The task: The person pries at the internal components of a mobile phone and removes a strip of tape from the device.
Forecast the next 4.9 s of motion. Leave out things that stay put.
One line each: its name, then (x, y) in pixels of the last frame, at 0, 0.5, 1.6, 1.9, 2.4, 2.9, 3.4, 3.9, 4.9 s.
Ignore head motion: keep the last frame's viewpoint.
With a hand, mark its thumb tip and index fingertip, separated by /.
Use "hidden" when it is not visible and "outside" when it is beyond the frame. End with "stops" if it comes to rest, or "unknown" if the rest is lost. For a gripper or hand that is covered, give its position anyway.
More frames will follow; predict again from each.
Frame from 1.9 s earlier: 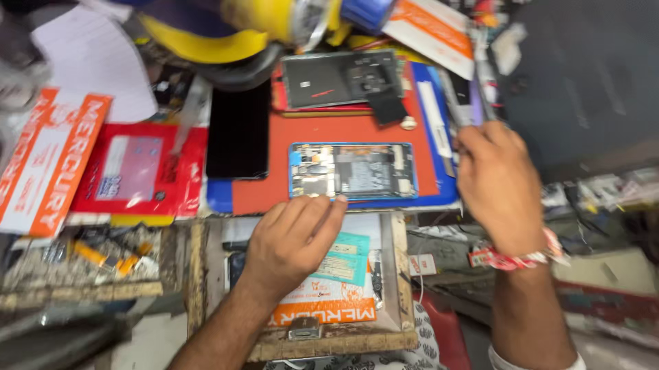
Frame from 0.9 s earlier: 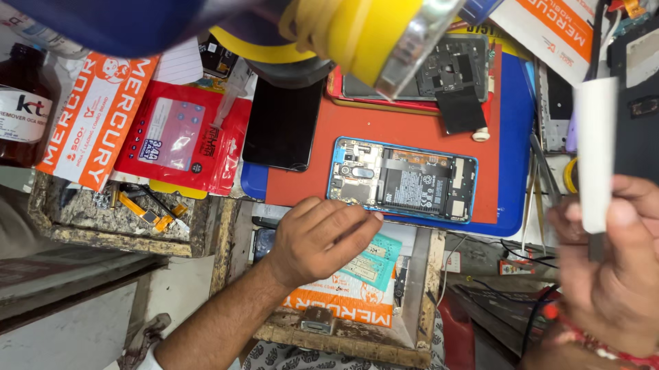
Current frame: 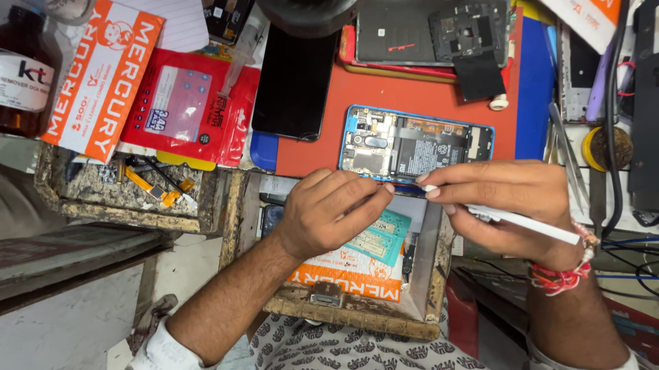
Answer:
white utility knife: (494, 213) (491, 210) (491, 202) (491, 209) (495, 202) (494, 204) (489, 205) (492, 185) (496, 185)
right hand: (449, 201)/(436, 192) (442, 199)/(434, 187) (442, 195)/(432, 183) (442, 204)/(429, 189) (443, 196)/(437, 186) (435, 192)/(429, 183) (434, 197)/(426, 183) (431, 180)/(425, 170) (432, 179)/(428, 169)

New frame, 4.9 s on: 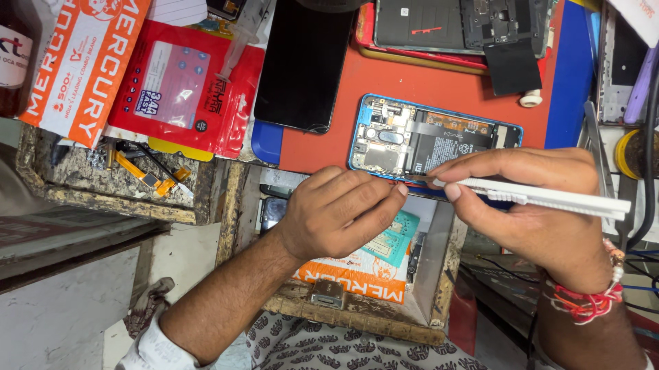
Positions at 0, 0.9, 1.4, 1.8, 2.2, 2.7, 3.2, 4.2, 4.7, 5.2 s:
white utility knife: (525, 194) (524, 183) (517, 200) (516, 199) (523, 159) (524, 161) (522, 176) (503, 224) (449, 192) hidden
right hand: (453, 184)/(449, 172) (452, 181)/(445, 168) (447, 185)/(445, 172) (446, 184)/(443, 173) (450, 170)/(446, 153) (458, 171)/(448, 154) (451, 177)/(448, 158) (481, 251)/(450, 213) (475, 266)/(441, 206) (454, 198)/(428, 168)

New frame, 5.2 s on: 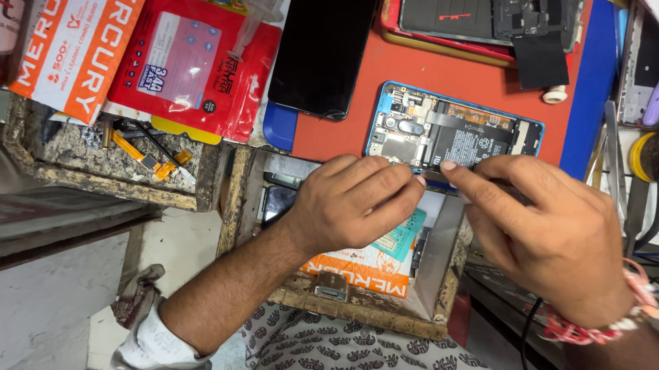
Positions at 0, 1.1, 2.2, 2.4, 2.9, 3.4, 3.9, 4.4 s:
right hand: (473, 200)/(450, 168) (465, 182)/(443, 159) (470, 185)/(434, 154) (482, 181)/(437, 152) (477, 167)/(449, 146) (477, 169)/(453, 149) (480, 178)/(454, 149) (480, 176)/(451, 147)

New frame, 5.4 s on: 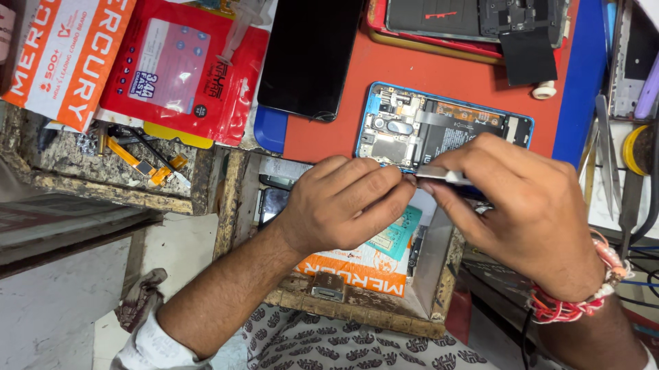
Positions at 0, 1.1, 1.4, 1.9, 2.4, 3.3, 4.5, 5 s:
white utility knife: (453, 177) (432, 173) (429, 173) (426, 172) (426, 172) (426, 174) stops
right hand: (430, 187)/(443, 168) (428, 178)/(437, 163) (431, 182)/(436, 161) (435, 178)/(437, 160) (437, 180)/(437, 158) (424, 186)/(435, 163) (430, 184)/(431, 159) (420, 186)/(432, 166)

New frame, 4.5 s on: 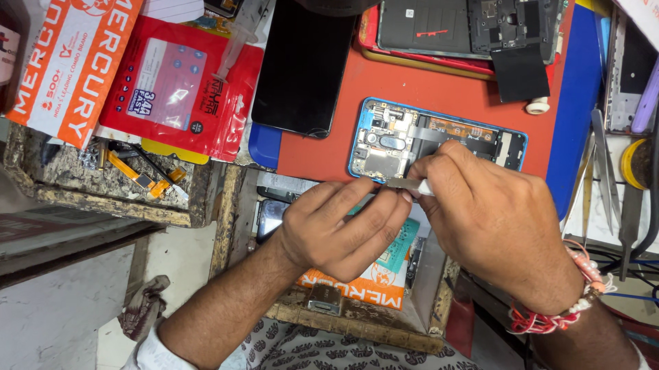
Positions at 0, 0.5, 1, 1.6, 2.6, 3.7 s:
white utility knife: (422, 187) (423, 191) (418, 193) (417, 192) (449, 179) (449, 171)
left hand: (388, 208)/(401, 194) (388, 207)/(401, 196) (385, 208)/(394, 201) (384, 209)/(396, 198) (402, 200)/(399, 188) (396, 198)/(401, 179)
right hand: (429, 196)/(429, 172) (419, 198)/(430, 180) (409, 202)/(425, 176) (431, 190)/(422, 175) (441, 187)/(433, 168) (425, 196)/(430, 169)

